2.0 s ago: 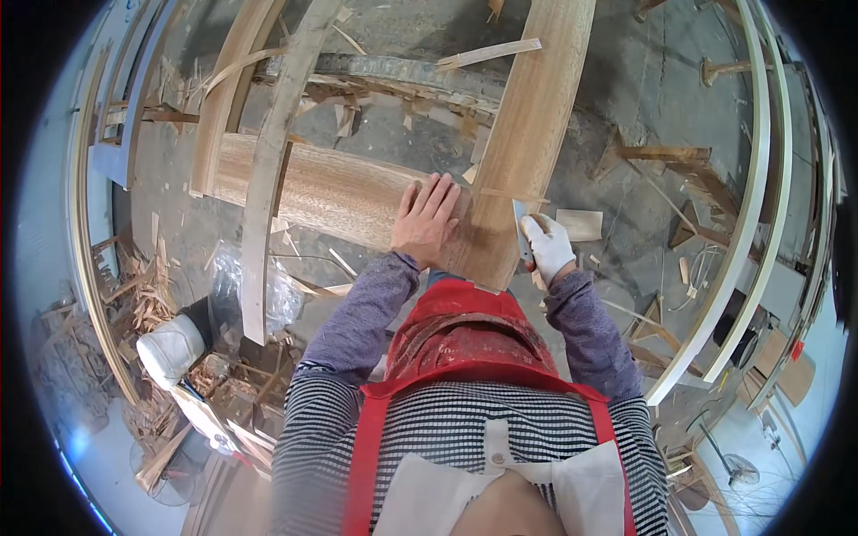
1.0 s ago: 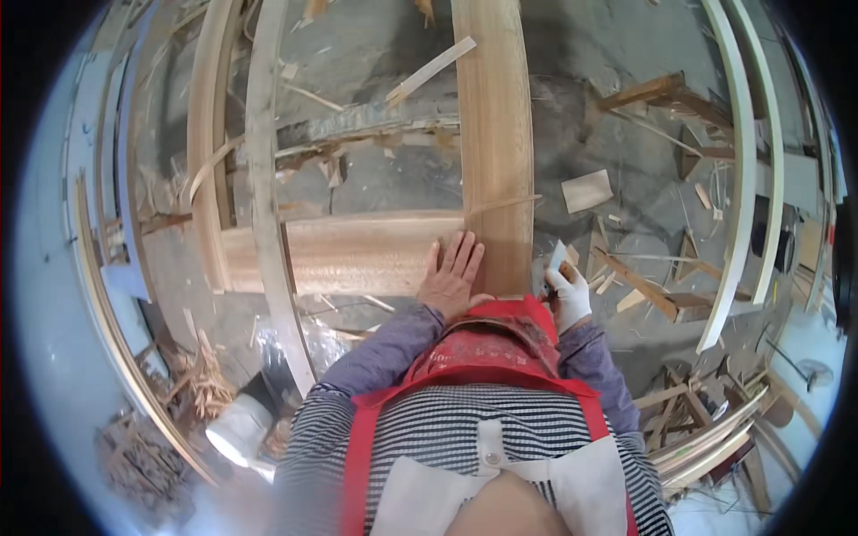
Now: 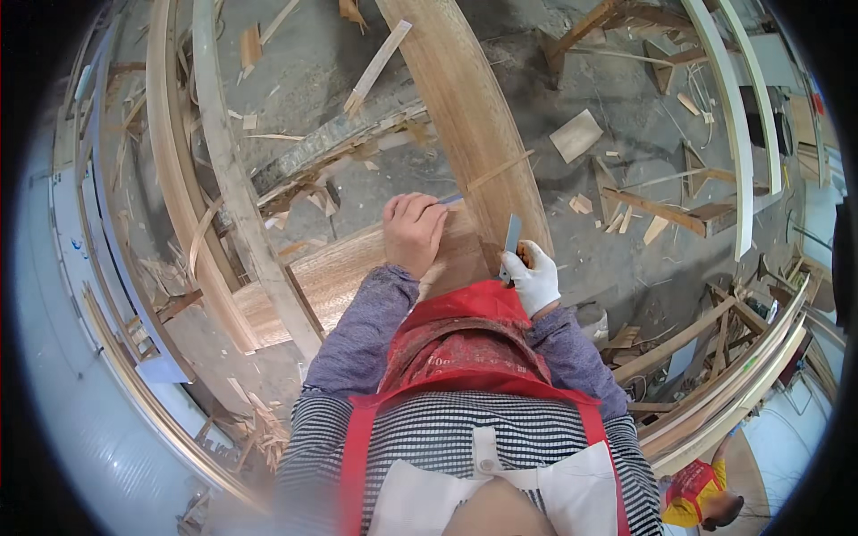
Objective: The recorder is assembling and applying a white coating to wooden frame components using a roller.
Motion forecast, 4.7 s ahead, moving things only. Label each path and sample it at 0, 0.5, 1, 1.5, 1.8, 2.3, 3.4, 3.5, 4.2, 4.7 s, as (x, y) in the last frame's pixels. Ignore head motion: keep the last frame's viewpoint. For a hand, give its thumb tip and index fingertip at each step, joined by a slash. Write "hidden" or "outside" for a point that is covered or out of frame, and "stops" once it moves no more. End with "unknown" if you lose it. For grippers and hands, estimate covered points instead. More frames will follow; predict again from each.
flat steel trimming knife: (512, 240) (482, 222) (468, 212) (467, 210) (470, 211) (538, 201) (610, 203) (622, 187) (653, 118) outside
left hand: (443, 214)/(441, 208) (448, 198)/(441, 196) (452, 197)/(443, 196) (452, 196)/(443, 196) (452, 196)/(443, 195) (441, 228)/(433, 202) (533, 229)/(504, 181) (529, 231)/(501, 182) (513, 160)/(479, 141) outside
right hand: (506, 252)/(506, 251) (482, 238)/(490, 233) (471, 227)/(481, 228) (477, 234)/(480, 229) (478, 234)/(482, 233) (534, 204)/(542, 208) (607, 206)/(611, 209) (625, 200)/(628, 202) (660, 131)/(658, 128) outside

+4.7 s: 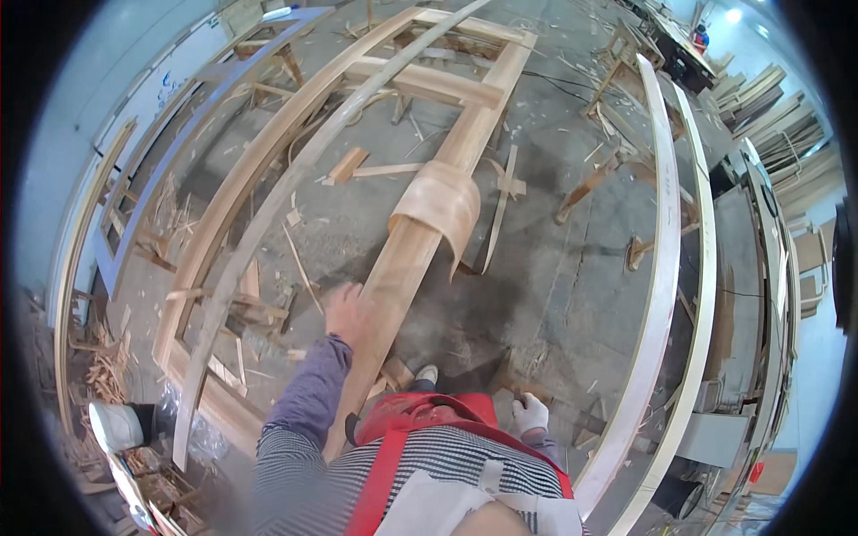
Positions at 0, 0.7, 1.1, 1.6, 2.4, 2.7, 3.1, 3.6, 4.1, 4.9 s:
flat steel trimming knife: (517, 395) (588, 227) (509, 133) (535, 95) (506, 75) (511, 58) (495, 63) (506, 81) (503, 87) (544, 65)
left hand: (367, 306)/(355, 286) (478, 181)/(467, 181) (453, 130)/(451, 134) (464, 111)/(461, 117) (509, 76)/(507, 80) (475, 71)/(463, 67) (471, 88)/(460, 80) (480, 89)/(475, 83) (493, 96)/(480, 87) (526, 80)/(514, 75)
right hand: (513, 404)/(518, 401) (591, 233)/(594, 235) (515, 137)/(518, 139) (535, 96)/(540, 99) (507, 73)/(505, 78) (515, 58)/(513, 62) (499, 63)/(498, 67) (511, 82)/(511, 87) (509, 87)/(509, 90) (547, 66)/(547, 68)

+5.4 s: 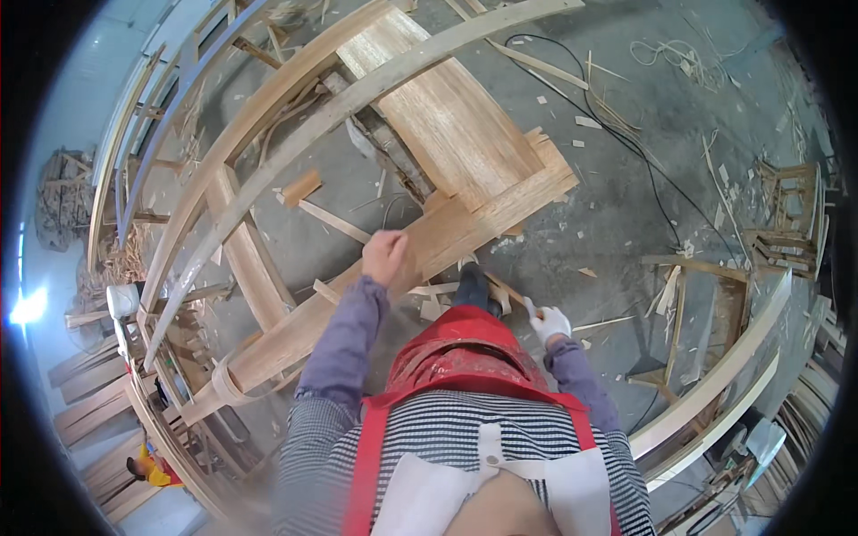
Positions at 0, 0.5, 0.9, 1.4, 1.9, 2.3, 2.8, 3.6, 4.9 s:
flat steel trimming knife: (531, 308) (507, 254) (482, 204) (533, 209) (701, 170) (762, 259) (686, 258) (553, 156) (555, 187)
long tan veneer strip: hidden (437, 207) (446, 189) (523, 181) (569, 237) (628, 270) hidden hidden hidden
left hand: (404, 240)/(402, 235) (429, 205)/(426, 208) (425, 193)/(421, 205) (520, 246)/(517, 246) (510, 160)/(506, 123) (522, 196)/(530, 151) (510, 168)/(502, 127) (533, 197)/(530, 164) (548, 241)/(555, 199)
right hand: (535, 318)/(540, 315) (533, 277)/(536, 273) (495, 222)/(502, 222) (544, 208)/(530, 215) (715, 185)/(707, 180) (785, 267)/(778, 262) (684, 277)/(689, 276) (559, 165)/(564, 163) (560, 195)/(565, 192)

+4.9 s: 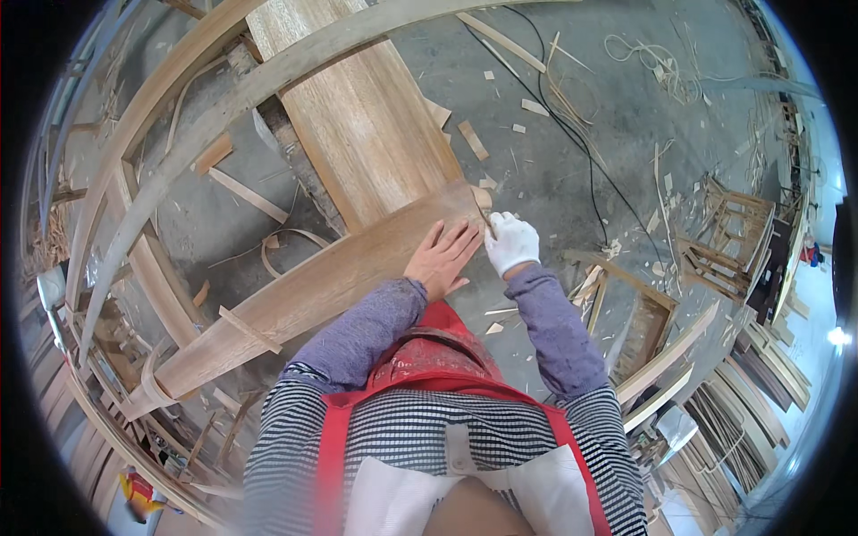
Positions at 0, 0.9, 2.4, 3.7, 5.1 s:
flat steel trimming knife: (485, 220) hidden (477, 313) (588, 167) outside
long narrow wooden plank: (223, 115) (223, 115) (223, 115) (223, 115) (126, 30)
left hand: (467, 282)/(482, 239) (479, 266)/(490, 230) (203, 331)/(185, 338) (459, 156)/(432, 125) (438, 77)/(402, 76)
right hand: (489, 231)/(496, 228) (516, 301)/(520, 300) (483, 322)/(491, 318) (596, 178)/(596, 177) outside

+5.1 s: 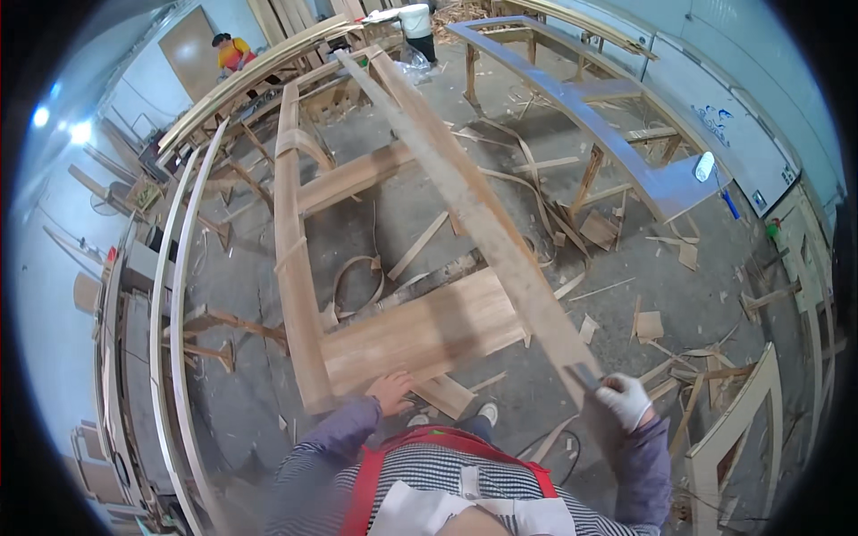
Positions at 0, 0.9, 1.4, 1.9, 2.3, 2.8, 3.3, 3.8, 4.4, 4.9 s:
flat steel trimming knife: (589, 379) (552, 335) (378, 328) (333, 336) (334, 337) (369, 322) hidden hidden (507, 293) (556, 400)
long narrow wooden plank: (449, 182) (352, 172) stops
left hand: (410, 405)/(414, 383) (426, 347)/(410, 323) (354, 362)/(336, 343) (350, 362)/(333, 346) (351, 363)/(335, 347) (350, 363)/(332, 346) (348, 363)/(330, 346) (347, 366)/(330, 346) (348, 371)/(329, 348) (337, 412)/(317, 391)
right hand: (600, 395)/(600, 392) (555, 348)/(556, 346) (384, 332)/(389, 327) (341, 336)/(340, 332) (342, 335)/(343, 333) (377, 322)/(378, 322) (452, 292)/(451, 293) (505, 271)/(505, 269) (501, 311)/(505, 304) (557, 413)/(561, 409)

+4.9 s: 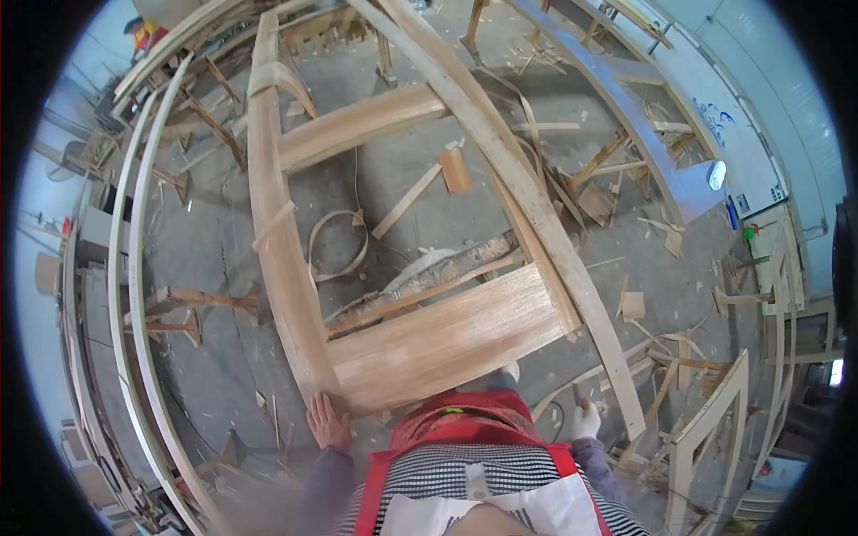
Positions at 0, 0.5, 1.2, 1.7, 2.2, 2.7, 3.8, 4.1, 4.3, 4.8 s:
flat steel trimming knife: (578, 395) (615, 374) (628, 434) (548, 471) (493, 476) (482, 472) (485, 458) stops
long narrow wooden plank: (512, 172) (537, 173) (596, 303) (495, 375) (444, 357) (449, 338) (428, 319) stops
left hand: (349, 417)/(323, 397) (386, 449)/(357, 438) (475, 452)/(465, 443) (532, 504)/(539, 498) (481, 495)/(488, 492) (485, 501)/(492, 497) (453, 505)/(457, 504) (415, 493)/(415, 493) (381, 485)/(382, 484) (348, 459)/(345, 456)
right hand: (579, 408)/(582, 404) (623, 379)/(624, 374) (629, 441)/(626, 433) (549, 475)/(547, 469) (498, 478)/(497, 474) (487, 472)/(485, 468) (489, 468)/(494, 462) (524, 477)/(523, 475) (539, 484)/(537, 482) (563, 465)/(561, 463)

